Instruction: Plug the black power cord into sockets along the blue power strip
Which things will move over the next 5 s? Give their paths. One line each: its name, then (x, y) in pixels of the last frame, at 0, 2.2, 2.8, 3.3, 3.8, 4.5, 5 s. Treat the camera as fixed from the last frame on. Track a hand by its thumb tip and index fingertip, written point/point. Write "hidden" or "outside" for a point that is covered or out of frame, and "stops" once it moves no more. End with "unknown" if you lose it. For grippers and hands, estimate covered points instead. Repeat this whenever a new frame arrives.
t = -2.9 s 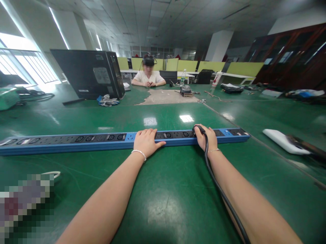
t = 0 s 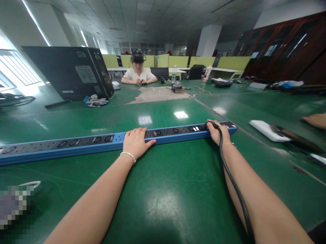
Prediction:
black power cord: hidden (236, 178) (233, 179) (218, 176) (210, 177) (203, 180) (203, 176)

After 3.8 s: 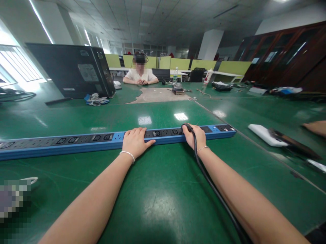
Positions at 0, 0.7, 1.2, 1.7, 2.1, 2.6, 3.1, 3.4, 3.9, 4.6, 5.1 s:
black power cord: (207, 179) (200, 182) (201, 177) (177, 180) (169, 180) (162, 182) (158, 186) (157, 186) (158, 184) (155, 183) (154, 181)
left hand: (154, 140)/(147, 129) (154, 140)/(146, 129) (154, 140)/(146, 129) (152, 139)/(147, 130) (148, 136)/(147, 131) (146, 132)/(144, 126) (146, 137)/(152, 128) (150, 137)/(152, 128) (150, 135)/(153, 127) (148, 136)/(152, 129) (148, 132)/(150, 126)
right hand: (184, 127)/(183, 126) (183, 130)/(185, 126) (182, 124)/(180, 123) (152, 128)/(151, 126) (146, 128)/(149, 126) (146, 129)/(149, 129) (148, 137)/(149, 131) (147, 143)/(148, 132) (150, 144)/(150, 130) stops

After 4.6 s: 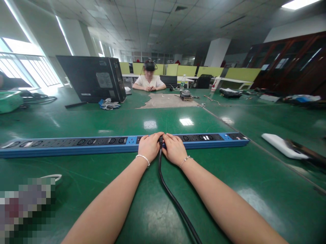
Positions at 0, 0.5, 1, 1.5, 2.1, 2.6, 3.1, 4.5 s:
black power cord: (167, 189) (166, 186) (140, 188) (131, 194) (130, 196) (131, 197) (132, 196) (135, 194)
left hand: (159, 141)/(163, 134) (160, 137)/(162, 131) (137, 132)/(137, 126) (132, 137)/(132, 132) (133, 141)/(133, 135) (135, 141)/(134, 134) stops

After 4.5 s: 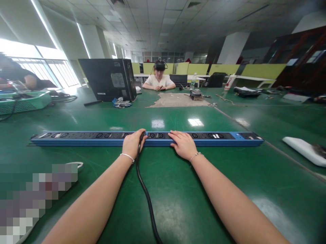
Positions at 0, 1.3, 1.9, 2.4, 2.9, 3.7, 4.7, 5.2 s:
black power cord: (144, 187) (145, 189) (145, 188) (145, 187) (144, 185) (126, 186) (121, 192) (121, 191)
left hand: (146, 136)/(145, 131) (149, 137)/(148, 131) (149, 137)/(148, 132) (149, 137)/(148, 132) (145, 132)/(144, 126) (118, 131)/(115, 126) (119, 137)/(118, 131) (120, 137)/(118, 132)

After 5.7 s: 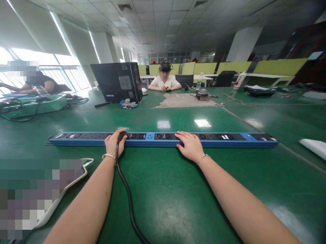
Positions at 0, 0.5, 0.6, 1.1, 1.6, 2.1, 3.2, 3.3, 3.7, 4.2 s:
black power cord: (127, 187) (142, 184) (144, 184) (145, 185) (145, 182) (175, 183) (182, 184) stops
left hand: (125, 136)/(125, 131) (149, 134)/(148, 128) (151, 135)/(150, 129) (153, 137)/(152, 132) (150, 132)/(148, 126) (176, 133)/(173, 128) (177, 133)/(177, 130) (177, 133)/(177, 130) stops
right hand: (178, 144)/(175, 136) (178, 145)/(175, 136) (178, 145)/(175, 136) (178, 145)/(175, 136) (179, 144)/(177, 133) (186, 138)/(181, 133) stops

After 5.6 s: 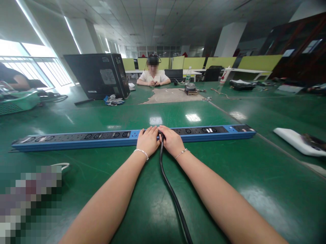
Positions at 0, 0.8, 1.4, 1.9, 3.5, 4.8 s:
black power cord: (169, 185) (171, 186) (180, 183) (223, 184) (250, 189) (265, 188)
right hand: (162, 134)/(157, 128) (162, 133)/(158, 127) (174, 126)/(172, 120) (202, 126)/(200, 122) (227, 126)/(226, 122) (241, 125)/(240, 121)

